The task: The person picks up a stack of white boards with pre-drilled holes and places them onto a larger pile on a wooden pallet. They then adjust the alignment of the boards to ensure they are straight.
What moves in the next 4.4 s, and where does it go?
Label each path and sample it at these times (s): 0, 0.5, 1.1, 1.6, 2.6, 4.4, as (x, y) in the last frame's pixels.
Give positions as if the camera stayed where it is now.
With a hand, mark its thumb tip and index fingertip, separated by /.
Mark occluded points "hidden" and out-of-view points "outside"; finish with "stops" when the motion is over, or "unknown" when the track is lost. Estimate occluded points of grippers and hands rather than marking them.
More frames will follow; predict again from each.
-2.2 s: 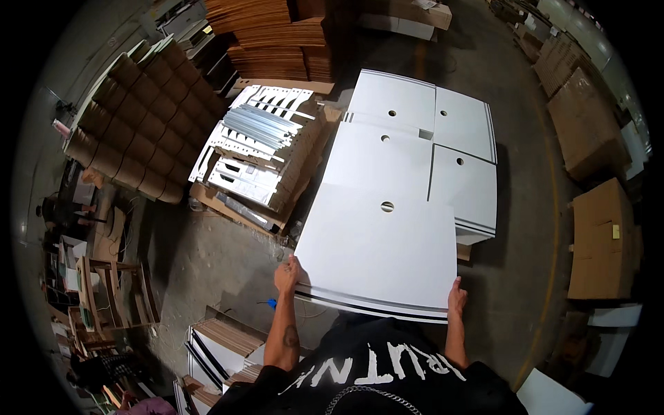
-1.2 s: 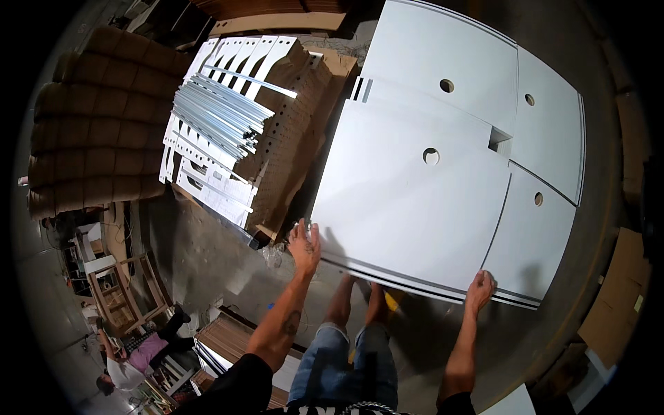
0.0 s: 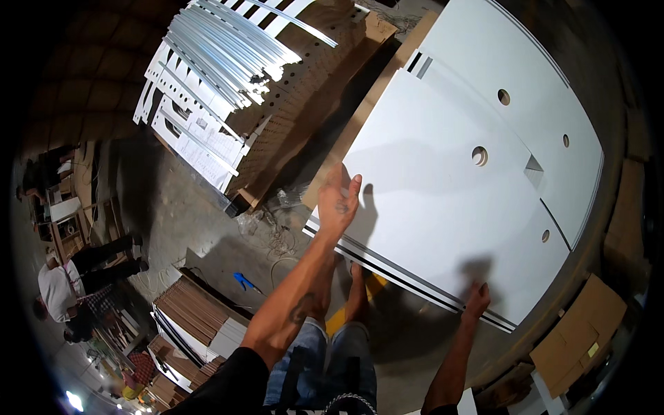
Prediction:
stack of white boards with a round hole and edge stripes: (448, 197) (442, 191) (430, 199) (423, 195) (419, 190) (336, 128)
left hand: (362, 178)/(342, 163) (354, 181)/(332, 170) (363, 154)/(341, 149) (365, 155)/(349, 164) (361, 154)/(346, 166) (345, 208)/(320, 192)
right hand: (476, 282)/(480, 281) (477, 283)/(475, 284) (470, 285)/(475, 286) (474, 281)/(474, 282) (478, 277)/(477, 278) (512, 293)/(522, 292)

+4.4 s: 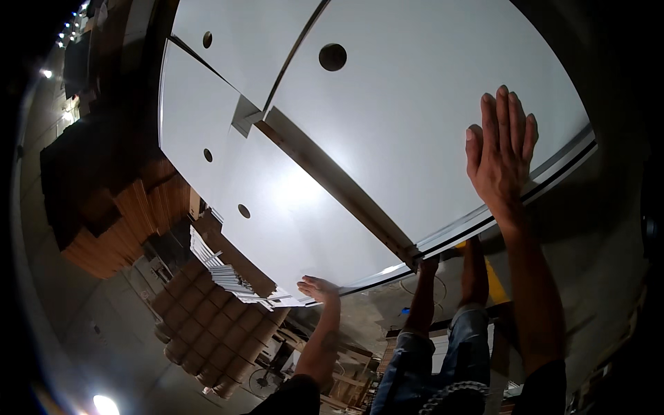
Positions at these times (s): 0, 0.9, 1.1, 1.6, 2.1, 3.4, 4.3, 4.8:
left hand: (306, 277)/(298, 281) (310, 173)/(287, 157) (309, 180)/(279, 167) (309, 177)/(280, 165) (332, 194)/(313, 181) (415, 331)/(413, 324) outside (441, 369)/(446, 371)
right hand: (474, 133)/(488, 99) (479, 128)/(489, 93) (479, 129)/(490, 95) (474, 127)/(485, 94) (471, 123)/(478, 92) (526, 274)/(535, 269) (514, 346)/(527, 335) (502, 358)/(514, 348)

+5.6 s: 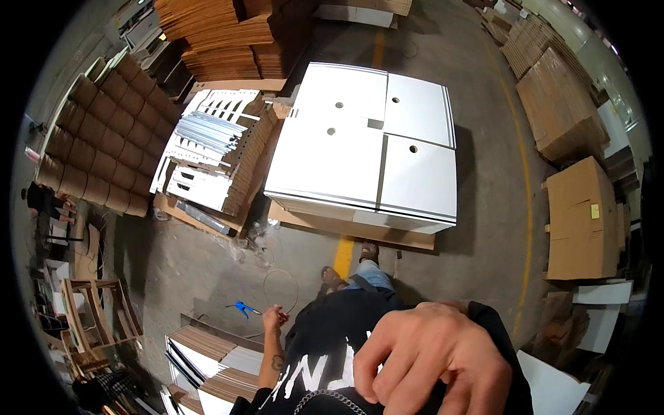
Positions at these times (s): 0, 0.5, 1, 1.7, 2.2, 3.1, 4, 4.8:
left hand: (277, 304)/(282, 307) (283, 309)/(287, 312) (279, 313)/(284, 316) (271, 302)/(275, 305) (272, 309)/(277, 313) (273, 309)/(277, 311) (275, 364)/(277, 368) (301, 338)/(297, 344)
right hand: outside outside (364, 267)/(370, 260) (383, 283)/(384, 283) (381, 281)/(382, 282) (382, 281)/(383, 282) (366, 216)/(362, 221) (367, 221)/(366, 224)

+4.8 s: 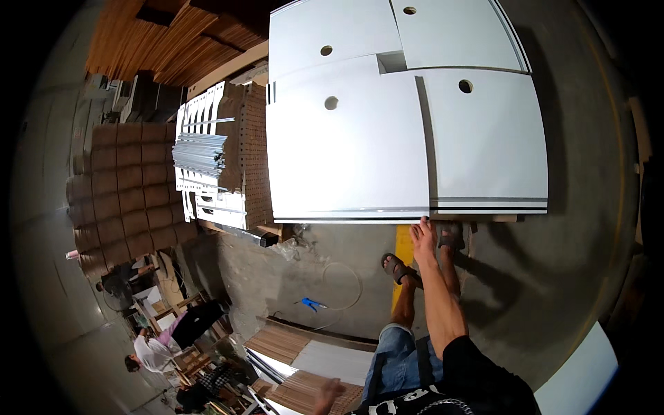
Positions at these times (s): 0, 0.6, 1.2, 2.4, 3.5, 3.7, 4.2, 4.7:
stack of white boards with a round hole and edge stripes: (345, 148) (410, 189) (478, 174) (456, 140) (451, 137) (446, 139) (438, 148) (450, 148)
left hand: (337, 381)/(338, 380) (347, 261)/(360, 259) (404, 259)/(414, 256) (428, 220)/(427, 221) (422, 213)/(412, 214) (419, 214)/(415, 218) (408, 211)/(386, 206) (411, 205)/(386, 203)
right hand: (423, 220)/(422, 222) (500, 257)/(497, 254) (546, 256)/(543, 252) (559, 213)/(555, 210) (562, 212)/(559, 211) (559, 207)/(557, 209) (562, 201)/(563, 203) (560, 188)/(559, 195)

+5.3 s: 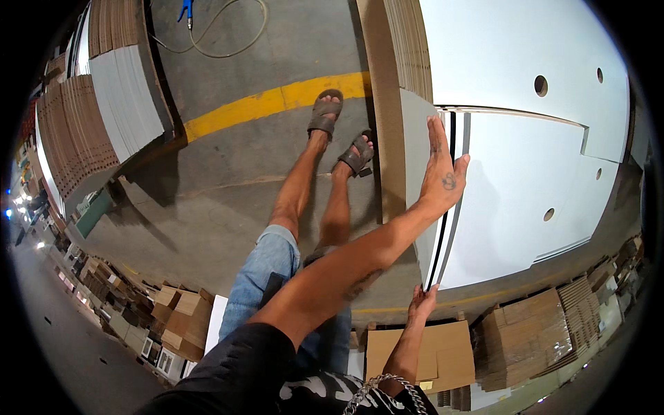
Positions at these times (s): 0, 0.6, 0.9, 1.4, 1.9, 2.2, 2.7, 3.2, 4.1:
stack of white boards with a round hole and edge stripes: (510, 205) (517, 206) (520, 205) (519, 210) (515, 211) (519, 210) (524, 213) (526, 209) (524, 205)
left hand: (463, 155)/(431, 118) (454, 169)/(433, 127) (455, 164)/(431, 138) (463, 169)/(435, 145) (448, 136)/(445, 110) (439, 122)/(443, 108) (442, 117)/(447, 109) (439, 118)/(445, 110) (447, 268)/(423, 259)
right hand: (437, 286)/(432, 282) (440, 240)/(456, 231) (450, 255)/(465, 256) (451, 285)/(439, 282) (449, 286)/(435, 282) (448, 286)/(433, 284) (449, 287)/(435, 285) (451, 286)/(437, 284) (449, 288)/(432, 280)

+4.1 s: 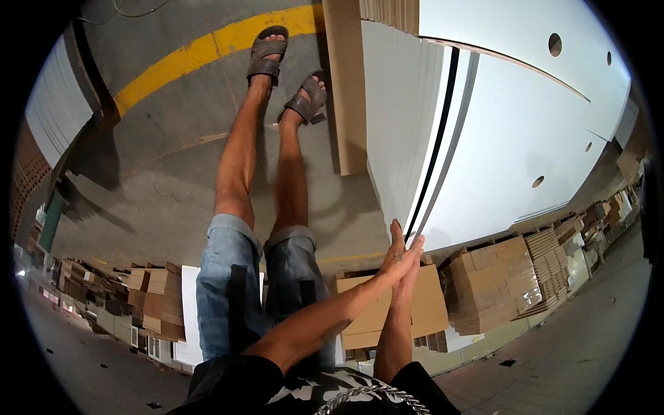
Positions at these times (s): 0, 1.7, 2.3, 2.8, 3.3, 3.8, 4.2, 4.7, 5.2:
stack of white boards with a round hole and edge stripes: (503, 161) (508, 160) (515, 163) (532, 167) stops
left hand: (422, 236)/(393, 221) (400, 257)/(392, 235) (391, 243)/(385, 221) (389, 237)/(385, 212) (389, 241)/(388, 213) (392, 242)/(388, 214) (397, 246)/(392, 216) stops
right hand: (422, 250)/(403, 240) (394, 257)/(391, 244) (390, 255)/(388, 242) (386, 236)/(385, 225) (383, 235)/(389, 221) (387, 235)/(384, 226) (391, 240)/(390, 225) (391, 235)/(394, 213) (394, 237)/(396, 215)

